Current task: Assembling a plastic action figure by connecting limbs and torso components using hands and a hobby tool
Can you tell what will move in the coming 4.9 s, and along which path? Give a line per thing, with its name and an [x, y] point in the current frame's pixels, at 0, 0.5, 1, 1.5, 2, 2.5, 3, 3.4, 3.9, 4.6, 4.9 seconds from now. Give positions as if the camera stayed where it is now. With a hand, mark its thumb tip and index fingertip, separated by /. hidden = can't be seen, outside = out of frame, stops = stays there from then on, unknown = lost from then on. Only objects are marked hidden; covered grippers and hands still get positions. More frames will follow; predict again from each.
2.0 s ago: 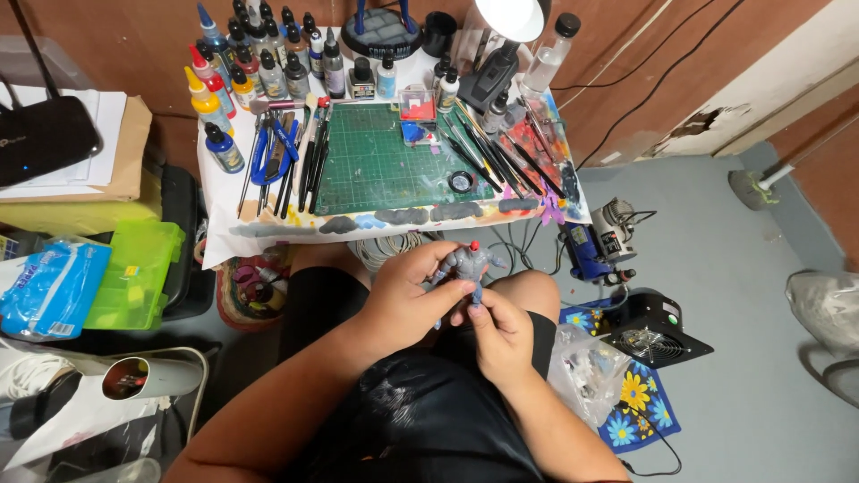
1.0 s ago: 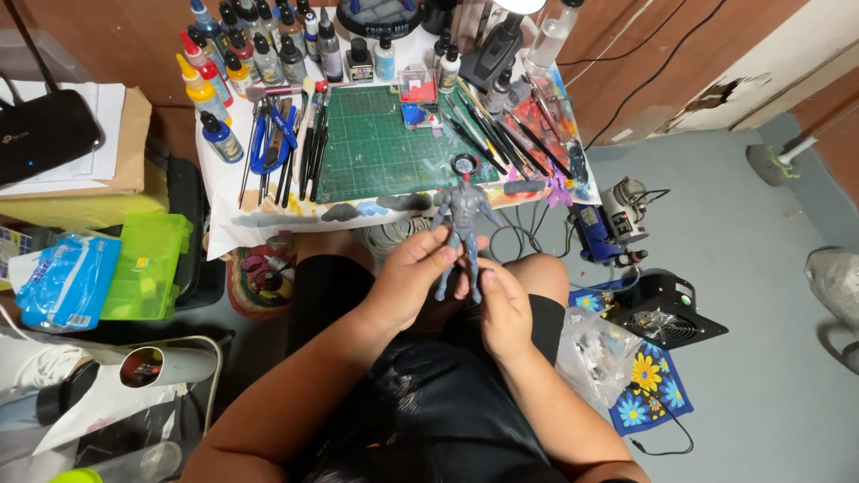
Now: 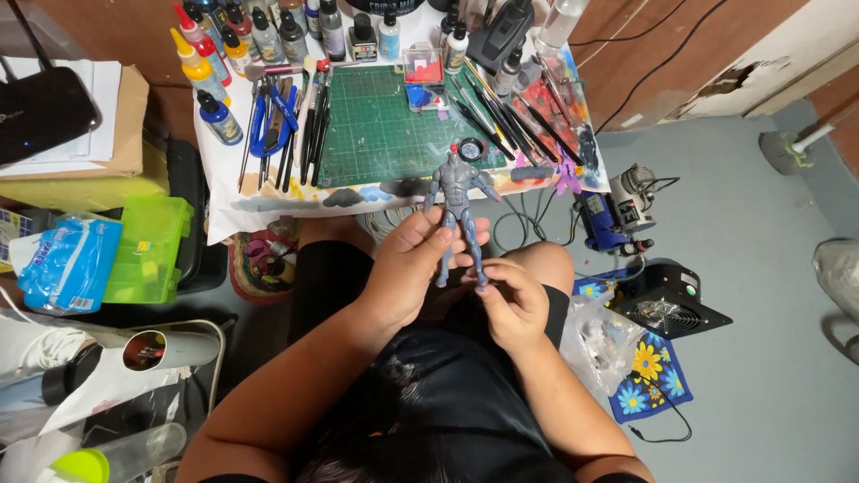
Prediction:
gray-blue action figure: [456, 205] [450, 204] [452, 206] [444, 215] [481, 256] [452, 232] [446, 216] [449, 207] [445, 198] [450, 219] [456, 252]
left hand: [453, 229]/[466, 217] [448, 220]/[459, 218] [448, 220]/[454, 230] [458, 243]/[458, 230] [478, 268]/[476, 258] [458, 251]/[460, 236] [453, 242]/[454, 232] [455, 232]/[461, 228] [445, 219]/[451, 211] [446, 218]/[450, 229] [434, 262]/[433, 262]
right hand: [474, 283]/[481, 268] [498, 278]/[499, 256] [491, 276]/[496, 256] [480, 281]/[461, 271] [463, 282]/[453, 287] [465, 282]/[454, 287] [464, 294]/[458, 287] [458, 290]/[451, 284] [459, 293]/[456, 281] [476, 266]/[472, 247] [481, 274]/[480, 256]

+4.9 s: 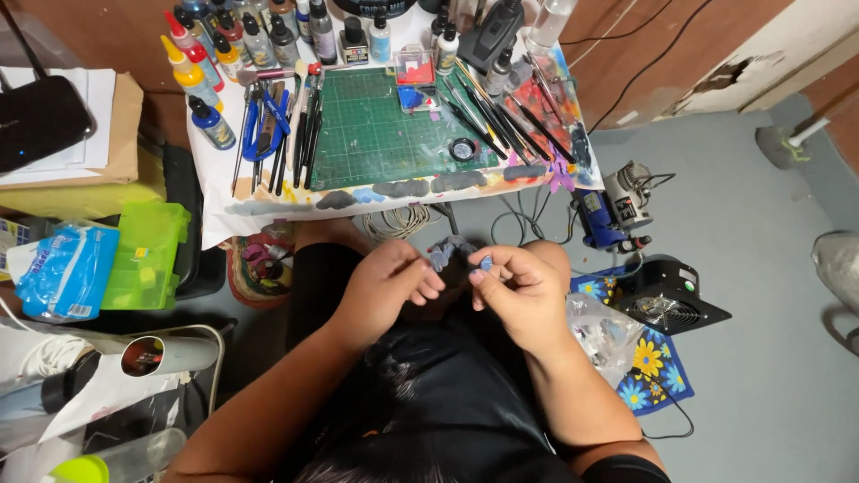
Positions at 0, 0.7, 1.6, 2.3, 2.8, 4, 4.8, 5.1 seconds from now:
gray-blue action figure: [450, 252] [453, 265] [452, 274] [467, 262] [494, 260] [509, 242] [502, 236] [497, 234]
left hand: [428, 262]/[427, 263] [443, 282]/[450, 263] [442, 285]/[449, 259] [404, 276]/[422, 264] [428, 282]/[437, 275] [440, 277]/[455, 276] [451, 297]/[468, 292] [454, 303]/[471, 295]
right hand: [474, 274]/[473, 256] [464, 288]/[462, 269] [461, 298]/[461, 265] [460, 323]/[454, 320] [489, 263]/[472, 253] [489, 249]/[487, 236] [489, 251]/[483, 237] [488, 248]/[478, 240]

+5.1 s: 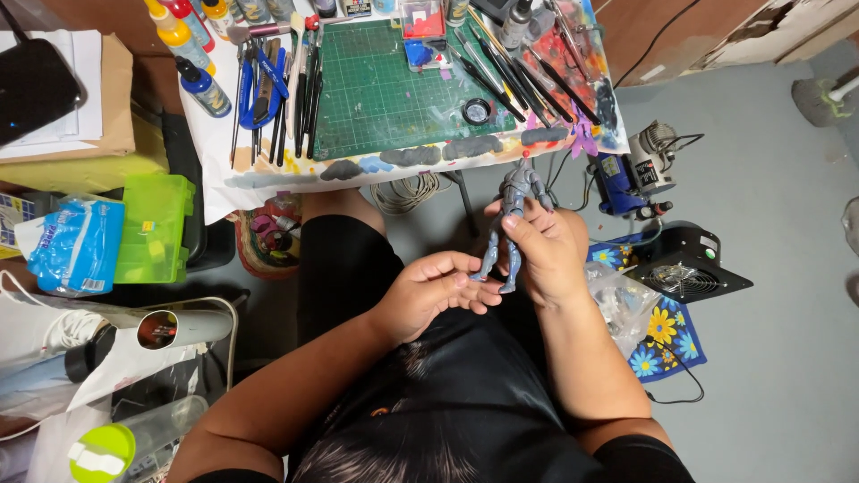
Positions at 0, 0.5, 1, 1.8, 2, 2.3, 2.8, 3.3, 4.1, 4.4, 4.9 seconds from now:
gray-blue action figure: [513, 204] [513, 204] [522, 211] [564, 284] [568, 330] [551, 374] [498, 395] [495, 392] [548, 380] [546, 374] [500, 397]
left hand: [465, 278]/[483, 269] [466, 277]/[486, 267] [465, 278]/[478, 262] [489, 303]/[485, 271] [494, 322]/[488, 289] [487, 327]/[478, 296] [483, 318]/[479, 308] [475, 318]/[478, 308] [474, 307]/[471, 304] [473, 298]/[479, 288] [471, 320]/[474, 311]
right hand: [502, 219]/[491, 210] [508, 213]/[493, 209] [511, 226]/[498, 214] [497, 294]/[517, 277] [496, 323]/[522, 311] [494, 336]/[516, 338] [500, 353]/[485, 364] [491, 349]/[476, 356] [483, 336]/[491, 328] [483, 323]/[493, 324] [493, 340]/[484, 355]

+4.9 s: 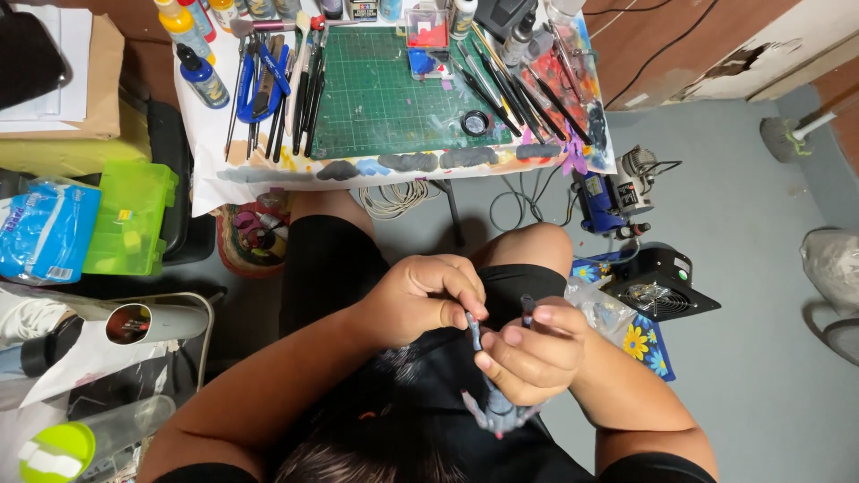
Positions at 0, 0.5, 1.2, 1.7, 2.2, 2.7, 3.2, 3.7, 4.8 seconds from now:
gray-blue action figure: [498, 400] [487, 396] [477, 390] [541, 284] [520, 207] [509, 203] [541, 204] [544, 211] [528, 210]
left hand: [473, 323]/[476, 314] [474, 330]/[474, 320] [472, 328]/[476, 323] [461, 264]/[463, 258] [459, 258]/[464, 256] [460, 264]/[466, 264] [453, 252]/[477, 249] [476, 269]/[485, 251] [469, 266]/[483, 245]
right hand: [492, 344]/[483, 358] [498, 349]/[479, 365] [489, 334]/[471, 363] [470, 277]/[479, 253] [479, 234]/[479, 229] [473, 235]/[477, 240] [515, 230]/[508, 232] [503, 234]/[502, 226] [503, 230]/[493, 230]

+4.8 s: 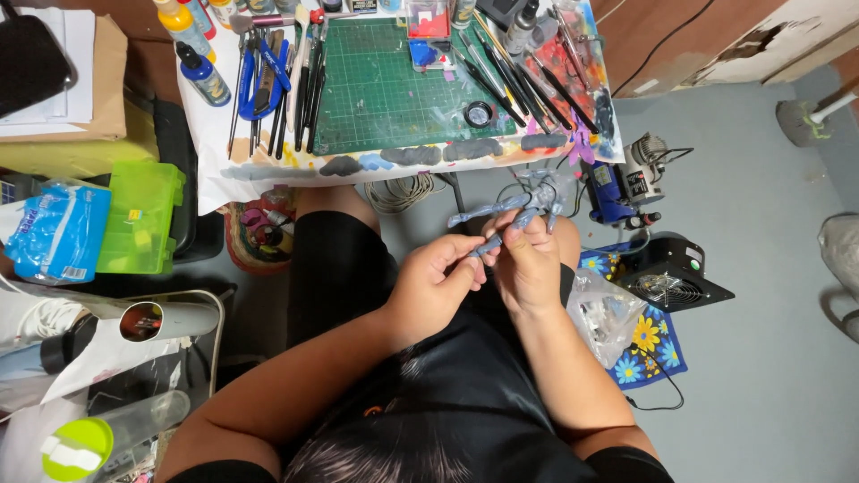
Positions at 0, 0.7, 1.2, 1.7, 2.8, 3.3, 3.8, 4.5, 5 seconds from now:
gray-blue action figure: [534, 203] [565, 237] [550, 202] [527, 201] [561, 321] [563, 292] [555, 278] [555, 287] [553, 273]
left hand: [474, 261]/[488, 240] [488, 281]/[493, 265] [480, 268]/[502, 255] [476, 264]/[485, 289] [462, 278]/[469, 273] [474, 282]/[474, 288] [482, 278]/[479, 272] [473, 252]/[473, 267] [476, 259]/[481, 263]
right hand: [509, 223]/[498, 224] [534, 269]/[529, 251] [529, 236]/[512, 235] [503, 236]/[494, 247] [477, 286]/[479, 270] [506, 292]/[494, 279] [516, 279]/[502, 268] [491, 262]/[489, 253] [501, 256]/[493, 252]

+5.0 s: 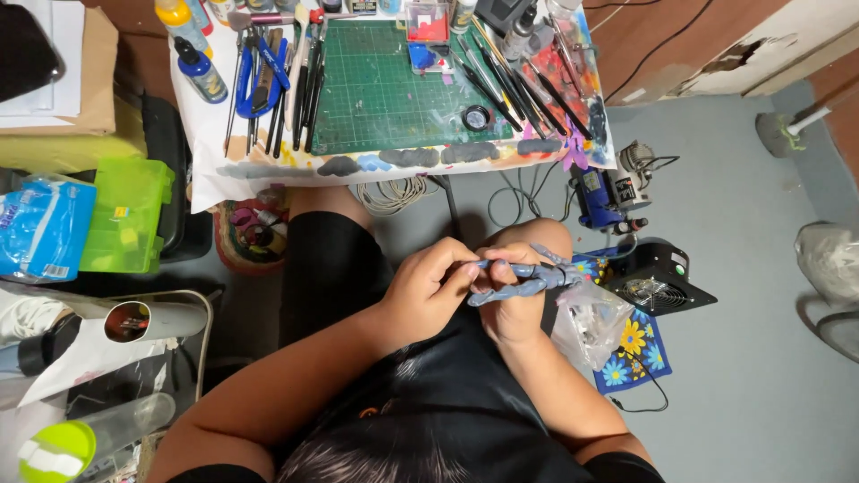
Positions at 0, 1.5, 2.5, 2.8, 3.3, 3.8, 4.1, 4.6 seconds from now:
gray-blue action figure: [550, 276] [542, 300] [564, 322] [555, 343] [558, 290] [565, 301] [552, 330] [557, 281]
left hand: [475, 261]/[480, 265] [454, 255]/[477, 265] [477, 283]/[477, 284] [476, 286]/[477, 288] [489, 291]/[479, 286] [494, 294]/[482, 298] [484, 267]/[477, 273] [491, 287]/[473, 295]
right hand: [499, 259]/[491, 255] [497, 280]/[494, 272] [495, 293]/[493, 283] [491, 298]/[491, 288] [505, 282]/[496, 279] [506, 296]/[497, 285] [484, 287]/[485, 280] [501, 278]/[495, 274]

